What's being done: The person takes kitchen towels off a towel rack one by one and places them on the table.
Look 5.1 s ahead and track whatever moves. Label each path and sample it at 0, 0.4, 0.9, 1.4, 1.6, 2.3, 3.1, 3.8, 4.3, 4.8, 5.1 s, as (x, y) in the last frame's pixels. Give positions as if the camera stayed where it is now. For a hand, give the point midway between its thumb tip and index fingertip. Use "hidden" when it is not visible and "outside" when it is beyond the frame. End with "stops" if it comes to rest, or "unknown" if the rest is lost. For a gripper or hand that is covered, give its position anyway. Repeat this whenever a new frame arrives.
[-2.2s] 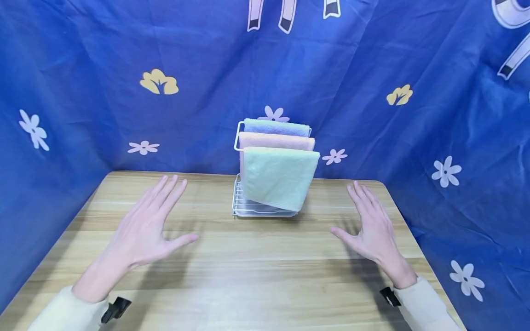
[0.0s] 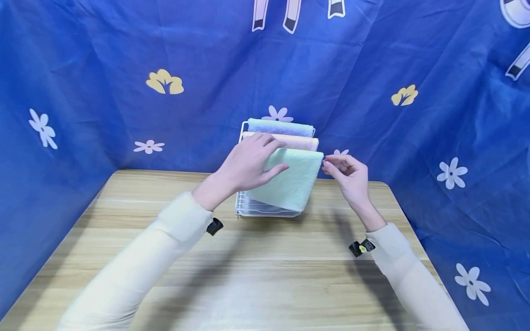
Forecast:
light green towel: (283, 177) (283, 177) (284, 178) (282, 178) (280, 178) (274, 177) (275, 174) (271, 166) (262, 164) (256, 162) (254, 162)
left hand: (273, 156) (280, 156) (280, 155) (279, 155) (278, 155) (271, 154) (271, 150) (263, 142) (252, 139) (243, 136) (239, 137)

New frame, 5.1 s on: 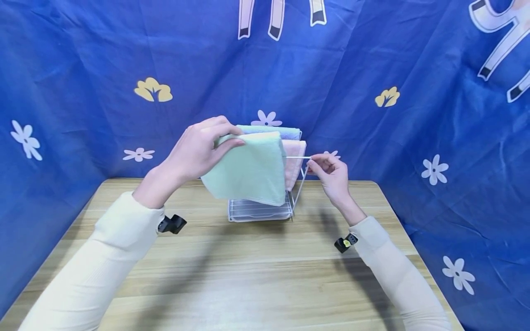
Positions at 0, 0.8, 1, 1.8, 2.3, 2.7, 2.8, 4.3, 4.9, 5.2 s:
light green towel: (244, 165) (246, 162) (241, 161) (204, 173) (182, 181) (172, 191) (170, 195) (176, 219) (179, 214) (182, 211)
left hand: (229, 141) (231, 131) (223, 128) (183, 137) (166, 151) (157, 164) (156, 169) (166, 196) (171, 187) (176, 183)

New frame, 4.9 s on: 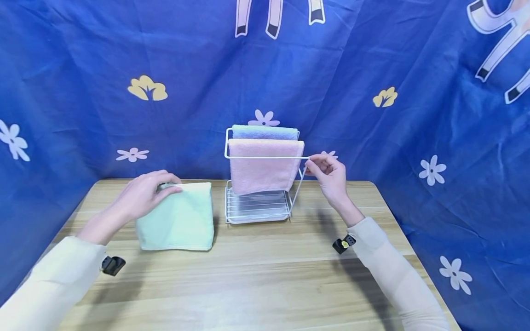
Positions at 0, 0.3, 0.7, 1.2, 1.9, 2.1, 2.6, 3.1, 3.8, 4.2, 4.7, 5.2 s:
light green towel: (175, 217) (180, 212) (185, 209) (184, 209) (188, 205) (189, 206) stops
left hand: (166, 189) (171, 184) (177, 182) (181, 179) (185, 178) (186, 180) (186, 180) (185, 172) (196, 152) (203, 142) (222, 137) (241, 140)

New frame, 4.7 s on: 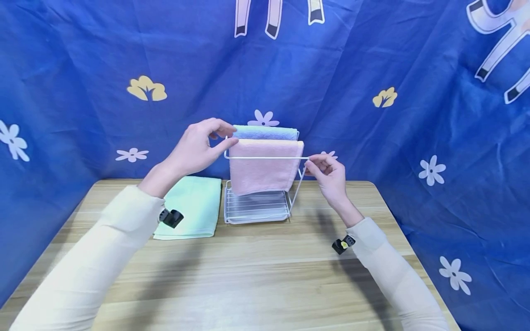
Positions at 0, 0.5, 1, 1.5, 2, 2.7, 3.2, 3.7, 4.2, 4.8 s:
pink towel: (265, 165) (265, 165) (265, 165) (265, 165) (265, 166) (265, 166) (265, 164) (264, 158) (263, 153) (262, 147)
left hand: (221, 137) (240, 140) (249, 141) (254, 144) (256, 146) (256, 144) (256, 141) (254, 132) (251, 127) (248, 121)

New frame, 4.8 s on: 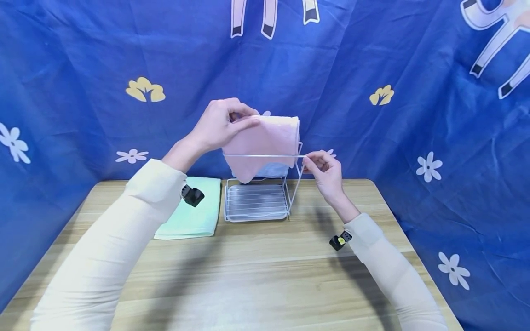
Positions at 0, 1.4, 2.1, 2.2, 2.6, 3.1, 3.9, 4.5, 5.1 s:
pink towel: (259, 145) (235, 118) (211, 117) (206, 118) (193, 122) (176, 138) (154, 179) (152, 207) (157, 226)
left hand: (245, 120) (198, 87) (171, 86) (167, 87) (154, 94) (140, 105) (129, 147) (136, 179) (145, 197)

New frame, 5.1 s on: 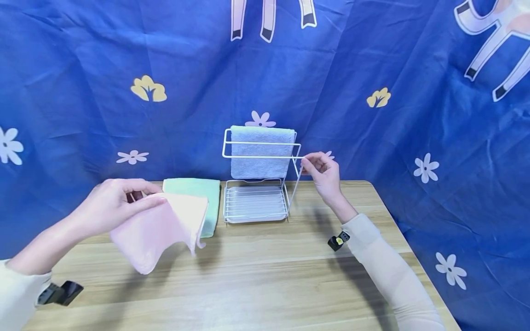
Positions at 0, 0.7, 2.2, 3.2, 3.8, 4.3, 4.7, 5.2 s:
pink towel: (157, 227) (155, 260) (161, 281) (173, 272) (173, 272) (171, 276) (166, 287) (167, 283)
left hand: (146, 199) (141, 234) (151, 254) (169, 244) (173, 246) (172, 252) (169, 261) (163, 255)

